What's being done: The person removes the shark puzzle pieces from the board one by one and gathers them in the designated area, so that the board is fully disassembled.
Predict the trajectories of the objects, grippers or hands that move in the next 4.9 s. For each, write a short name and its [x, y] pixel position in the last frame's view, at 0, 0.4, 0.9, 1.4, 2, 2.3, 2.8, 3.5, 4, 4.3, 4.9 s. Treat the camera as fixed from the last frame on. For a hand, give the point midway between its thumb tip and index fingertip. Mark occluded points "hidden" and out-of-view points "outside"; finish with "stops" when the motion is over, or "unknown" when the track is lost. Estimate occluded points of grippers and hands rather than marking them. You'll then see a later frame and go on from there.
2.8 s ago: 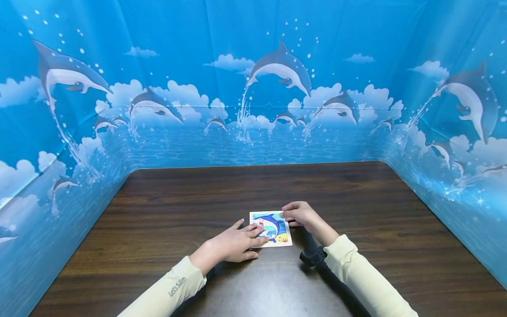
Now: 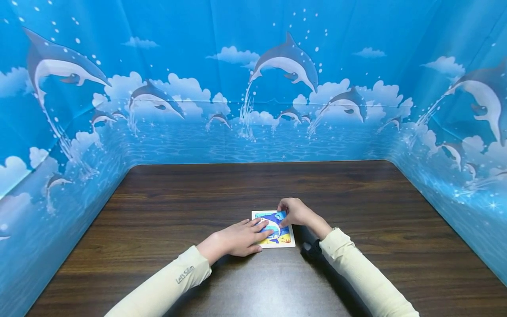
light blue corner puzzle piece: [281, 216] [282, 215] [284, 211] [317, 206] [341, 209] [347, 210] [347, 213] stops
right hand: [273, 220] [272, 220] [277, 213] [310, 208] [334, 211] [340, 213] [340, 214] [341, 212] [307, 187] [277, 204] [267, 223]

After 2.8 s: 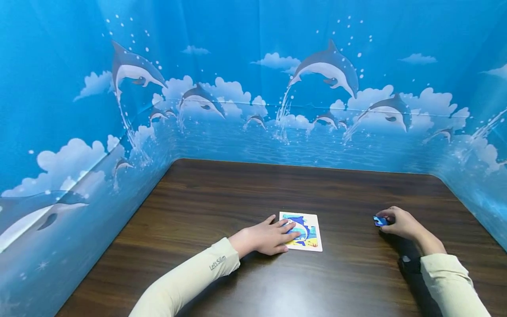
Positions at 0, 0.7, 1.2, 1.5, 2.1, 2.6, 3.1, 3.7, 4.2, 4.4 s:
right hand: [373, 223] [374, 222] [338, 192] [306, 205] [295, 222] [295, 227] [298, 222] [299, 225] [296, 220] [293, 218]

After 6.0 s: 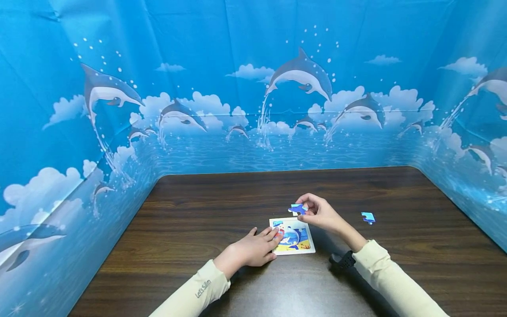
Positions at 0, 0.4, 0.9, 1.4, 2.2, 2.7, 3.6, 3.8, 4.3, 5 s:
dark blue fin puzzle piece: [297, 210] [313, 207] [340, 200] [344, 204] [350, 215] stops
right hand: [291, 212] [308, 208] [335, 202] [338, 205] [345, 217] [344, 217] [310, 209] [290, 210] [274, 222] [270, 224]

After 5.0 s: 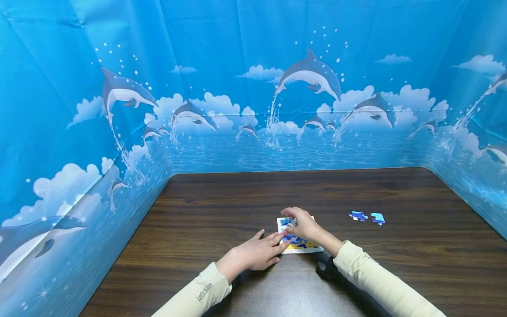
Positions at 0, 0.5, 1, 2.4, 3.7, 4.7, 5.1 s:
blue, white and red corner puzzle piece: [286, 224] [285, 223] [286, 224] [286, 223] [285, 222] [291, 210] [302, 209]
right hand: [277, 223] [277, 223] [280, 226] [280, 225] [279, 227] [283, 213] [294, 212]

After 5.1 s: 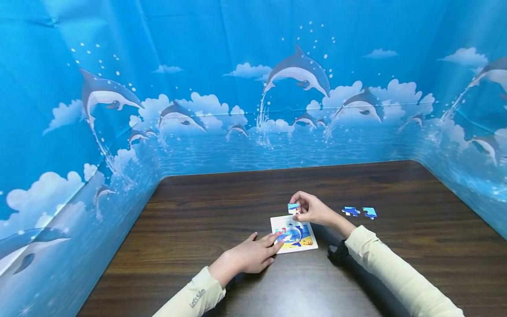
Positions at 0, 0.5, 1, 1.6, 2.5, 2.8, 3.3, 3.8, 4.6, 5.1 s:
blue, white and red corner puzzle piece: [294, 209] [312, 207] [325, 201] [326, 209] stops
right hand: [286, 212] [304, 209] [318, 205] [319, 211] [316, 213] [318, 209] [305, 222] [299, 226] [297, 237] [296, 236]

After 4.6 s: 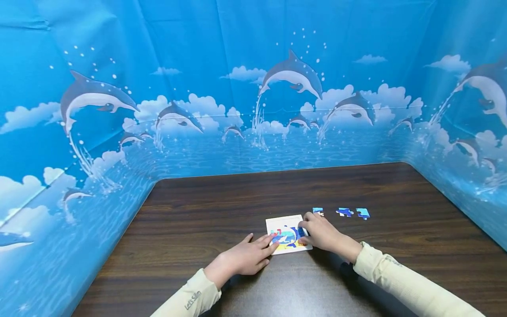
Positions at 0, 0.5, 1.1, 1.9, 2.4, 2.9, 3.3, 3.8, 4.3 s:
blue and turquoise edge puzzle piece: [299, 232] [297, 231] [295, 229] [297, 232] [296, 230] [294, 231] [290, 226] [291, 225] [306, 227]
right hand: [293, 234] [292, 233] [290, 232] [288, 235] [287, 232] [286, 233] [280, 229] [281, 227] [297, 230]

